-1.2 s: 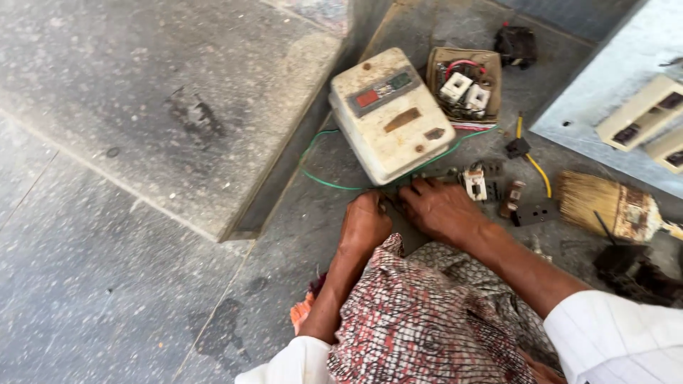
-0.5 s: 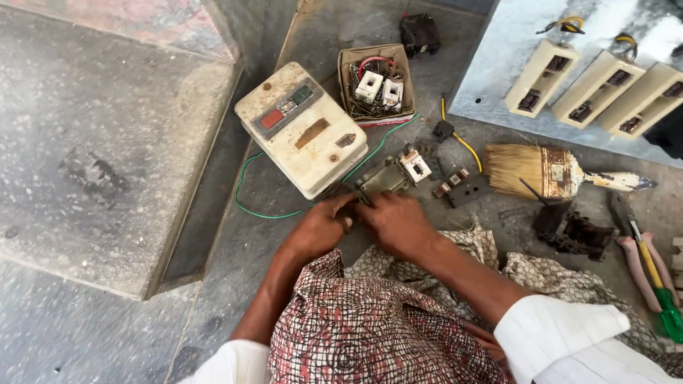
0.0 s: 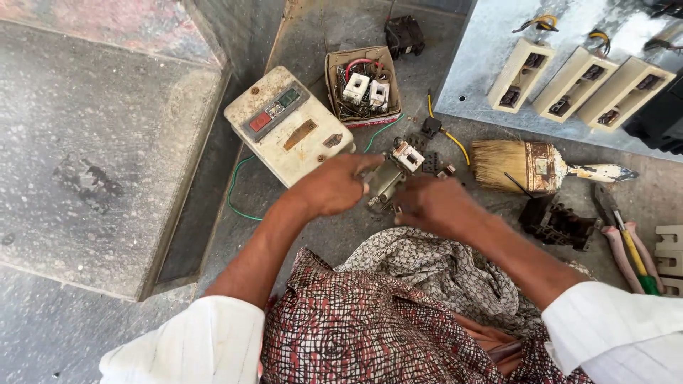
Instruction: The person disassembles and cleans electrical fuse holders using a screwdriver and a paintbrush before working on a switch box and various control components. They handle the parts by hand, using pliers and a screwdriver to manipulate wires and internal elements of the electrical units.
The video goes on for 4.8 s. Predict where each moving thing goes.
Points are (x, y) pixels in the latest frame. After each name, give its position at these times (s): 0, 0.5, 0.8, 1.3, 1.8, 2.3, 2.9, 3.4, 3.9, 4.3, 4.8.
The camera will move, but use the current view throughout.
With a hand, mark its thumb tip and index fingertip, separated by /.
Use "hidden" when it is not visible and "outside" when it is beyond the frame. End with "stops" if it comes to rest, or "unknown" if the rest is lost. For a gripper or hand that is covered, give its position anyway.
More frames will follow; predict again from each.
brown contact carrier bar with metal tabs: (445, 173) (445, 173) (445, 173) (442, 188) (439, 194) (420, 170) (419, 176) (435, 182) (434, 195) stops
small metal contact strip: (396, 208) (394, 202) (397, 199) (435, 165) (447, 172) (483, 163) (455, 175) (470, 201) (456, 184) (460, 189) (464, 191)
left hand: (371, 187)/(379, 157) (387, 169)/(389, 162) (414, 147)/(412, 141) (458, 205)/(449, 191) (440, 194)/(451, 191) (409, 170)/(419, 163) (413, 178)/(418, 172) (458, 197)/(451, 200) (450, 192)/(446, 193) (452, 198)/(448, 193) (447, 199)/(449, 195)
right hand: (402, 213)/(398, 202) (399, 211)/(396, 188) (398, 207)/(403, 191) (445, 165)/(444, 167) (454, 166)/(453, 171) (493, 158)/(497, 161) (470, 161)/(463, 162) (474, 180)/(468, 184) (465, 191)/(462, 195) (463, 195)/(462, 198) (486, 199)/(480, 190)

